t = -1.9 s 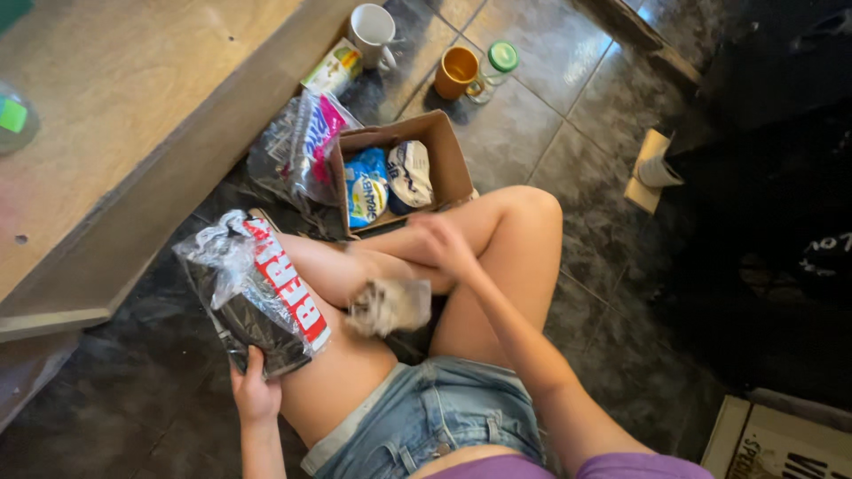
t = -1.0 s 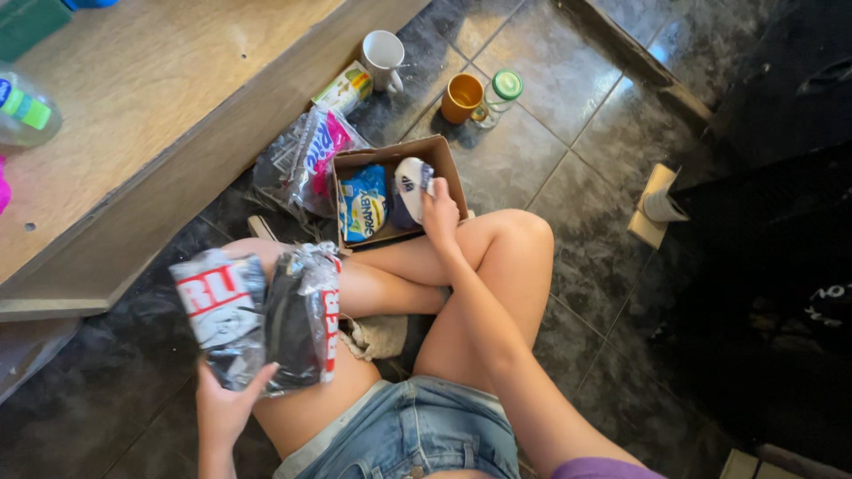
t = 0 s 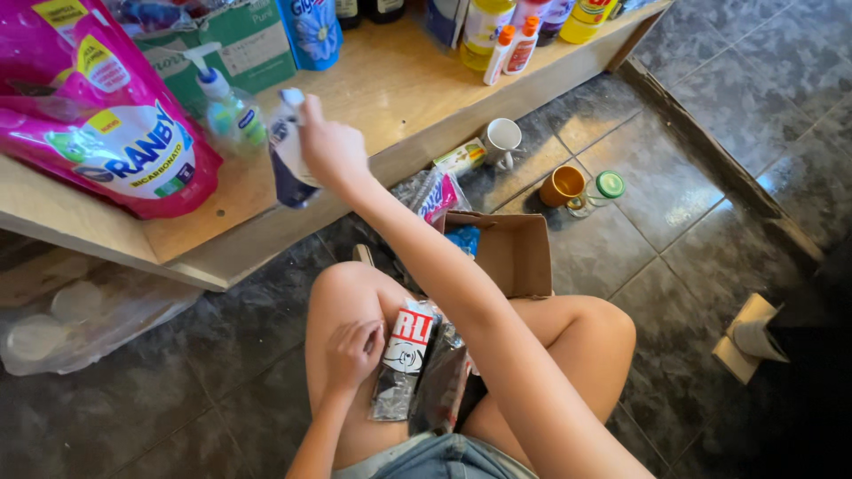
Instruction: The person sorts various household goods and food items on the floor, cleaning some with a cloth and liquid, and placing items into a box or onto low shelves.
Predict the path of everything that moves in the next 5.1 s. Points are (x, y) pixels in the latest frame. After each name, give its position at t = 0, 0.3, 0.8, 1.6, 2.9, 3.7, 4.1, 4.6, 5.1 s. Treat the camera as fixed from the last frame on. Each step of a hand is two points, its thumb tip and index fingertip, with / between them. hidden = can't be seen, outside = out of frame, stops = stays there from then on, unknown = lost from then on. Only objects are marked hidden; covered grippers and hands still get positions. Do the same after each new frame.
brown cardboard box: (499, 255) (499, 255) (499, 255) (499, 255) (499, 255) (513, 193) (431, 66) (420, 19) outside
blue Granby detergent pouch: (462, 241) (462, 241) (459, 255) (475, 285) (218, 200) stops
left hand: (383, 331)/(384, 328) (381, 331)/(380, 328) (384, 334)/(386, 331) (446, 354)/(420, 288) (268, 255)/(210, 264) (454, 281)/(418, 233) (422, 111)/(368, 63) (406, 86)/(365, 31) (389, 50)/(346, 5)
right hand: (300, 135)/(304, 113) (352, 169)/(356, 143) (439, 258)/(443, 227) (495, 264)/(495, 271) (533, 293)/(557, 278) (581, 255)/(580, 246) (476, 115)/(505, 103) (435, 49)/(482, 5) (422, 14)/outside

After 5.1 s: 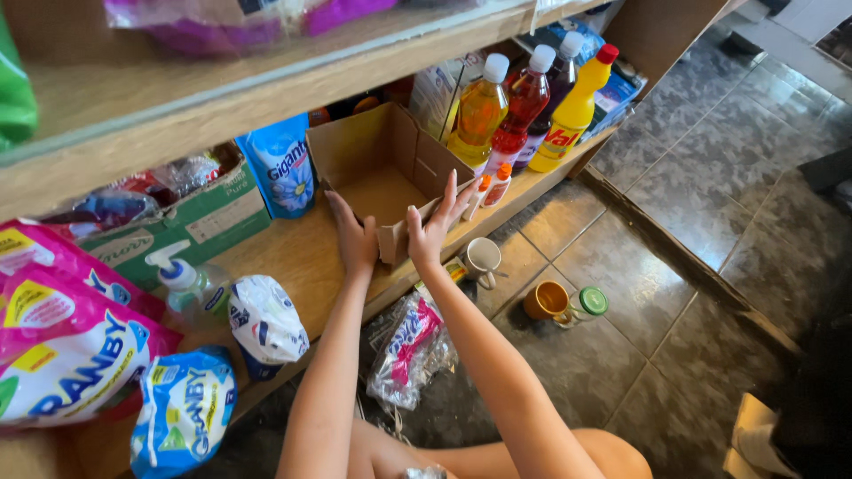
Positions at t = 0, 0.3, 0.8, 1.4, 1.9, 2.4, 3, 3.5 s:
brown cardboard box: (389, 176) (384, 173) (383, 180) (393, 193) stops
blue Granby detergent pouch: (184, 412) (184, 412) (184, 412) (184, 412) (184, 412) (184, 412) (222, 434) (321, 308)
left hand: (371, 221)/(327, 185) (363, 210)/(324, 179) (376, 233)/(347, 212) outside/(384, 453) outside outside (219, 466)/outside (311, 338)/(281, 324)
right hand: (406, 206)/(461, 167) (405, 207)/(455, 162) (418, 248)/(443, 211) outside/(531, 472) outside outside stops

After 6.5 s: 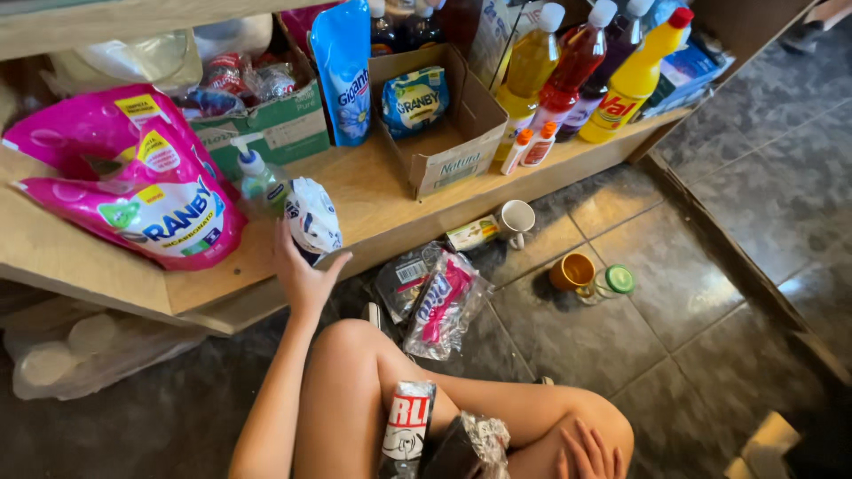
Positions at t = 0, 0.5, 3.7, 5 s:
white and navy pouch: (313, 221) (342, 259) (431, 110) hidden
black bag pack with red and white label: (406, 426) (406, 426) (406, 426) (390, 435)
black bag pack with red and white label: (469, 447) (469, 447) (469, 447) (456, 459)
left hand: (350, 260)/(285, 228) (335, 292)/(317, 267) (427, 130)/(399, 84) (395, 444)/(373, 406)
right hand: (566, 457)/(564, 439) (540, 424)/(538, 404) (562, 413)/(563, 396) (499, 453)/(503, 433)

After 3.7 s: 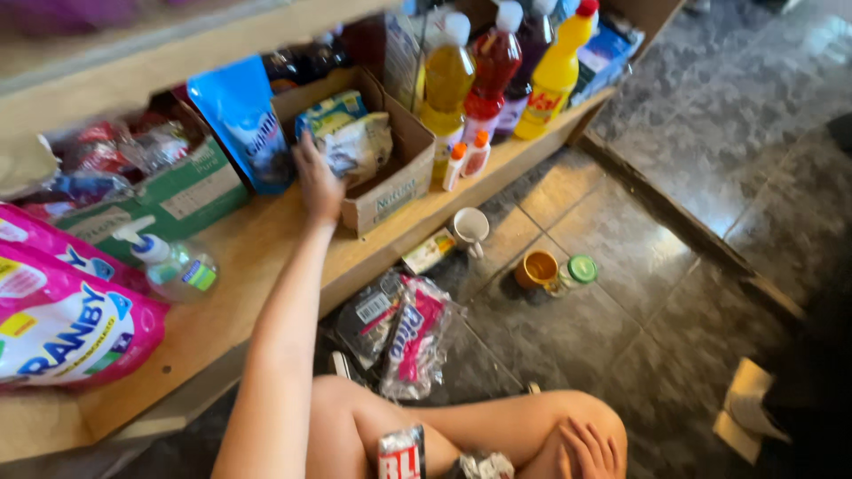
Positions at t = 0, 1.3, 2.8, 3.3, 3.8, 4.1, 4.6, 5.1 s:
black bag pack with red and white label: (401, 455) outside (365, 474) (355, 468) (382, 473) (371, 467) outside (298, 475)
black bag pack with red and white label: (482, 467) outside outside outside outside (418, 478) outside (331, 466)
left hand: (357, 169)/(313, 129) outside outside outside/(341, 471) outside outside/(369, 469) outside/(355, 465) (315, 478)/(284, 464)
right hand: (563, 446)/(561, 426) outside outside/(443, 473) outside/(431, 469) outside/(426, 476) outside/(425, 456) outside outside

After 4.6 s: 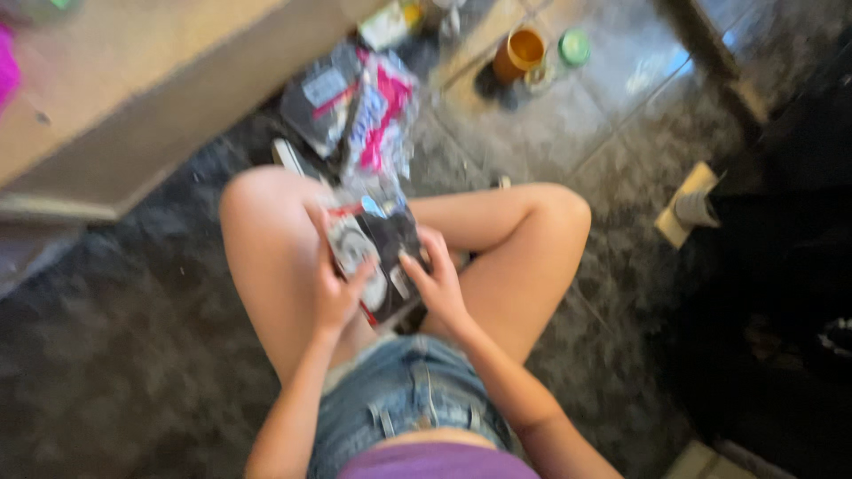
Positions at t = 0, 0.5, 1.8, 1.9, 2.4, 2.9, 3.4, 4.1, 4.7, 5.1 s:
black bag pack with red and white label: (349, 259) (267, 247) outside outside outside outside stops
black bag pack with red and white label: (382, 262) (301, 242) outside outside outside outside stops
clear and pink Ritto bag pack: (379, 120) (379, 120) (379, 120) (379, 120) (379, 120) (379, 120) (379, 120) (385, 110) (407, 124) (419, 117)
black Ritto bag pack with barcode: (321, 98) (321, 98) (321, 98) (321, 98) (321, 98) (321, 98) (321, 98) (336, 96) (360, 97) (393, 139)
left hand: (377, 267)/(323, 225) (280, 241)/(243, 229) outside outside outside outside (327, 44)/(319, 45) (347, 123)/(307, 103) (364, 142)/(340, 113) (415, 194)/(408, 138)
right hand: (404, 266)/(412, 237) (383, 316)/(372, 279) (417, 180)/(428, 153) (420, 179)/(424, 159) (399, 189)/(396, 173) (375, 201)/(372, 191) (373, 209)/(366, 199) (344, 147)/(393, 110) (403, 151)/(414, 122) (402, 127)/(416, 117)

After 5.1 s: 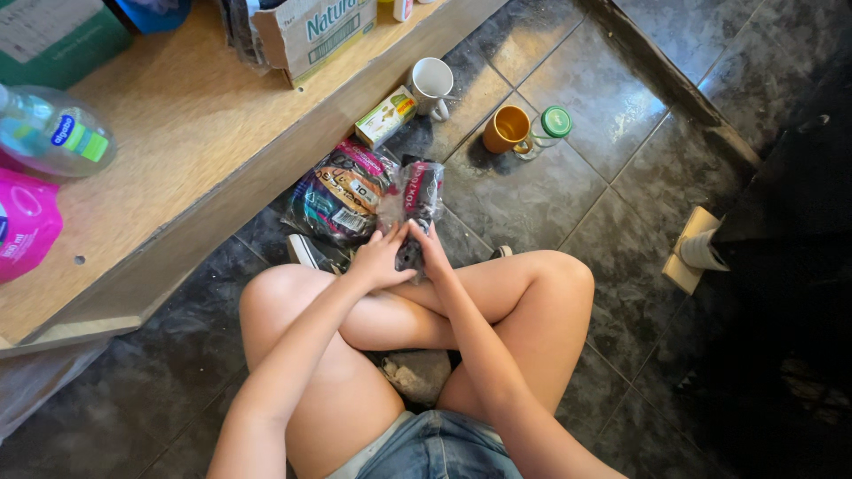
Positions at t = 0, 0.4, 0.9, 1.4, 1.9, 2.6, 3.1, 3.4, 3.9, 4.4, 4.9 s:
clear and pink Ritto bag pack: (419, 202) (419, 203) (416, 214) (452, 252) (455, 311) (467, 309) (465, 308) (468, 308) (479, 316) stops
black Ritto bag pack with barcode: (397, 229) (402, 241) (411, 257) (430, 239) stops
left hand: (422, 280)/(411, 226) (414, 224)/(393, 202) (353, 218)/(320, 205) (420, 306)/(444, 303) (425, 349)/(442, 322) (440, 369)/(444, 360) (429, 335)/(431, 331) (438, 343)/(438, 352) (460, 344)/(453, 346) (456, 329)/(452, 318) (485, 365)/(478, 321)
right hand: (404, 217)/(416, 203) (414, 233)/(424, 212) (441, 245)/(450, 235) (485, 231)/(458, 222) (485, 349)/(484, 337) (501, 370)/(508, 354) (490, 364)/(521, 320) (479, 362)/(467, 349) (477, 355)/(489, 337) (494, 323)/(513, 318) (508, 299)/(508, 295)

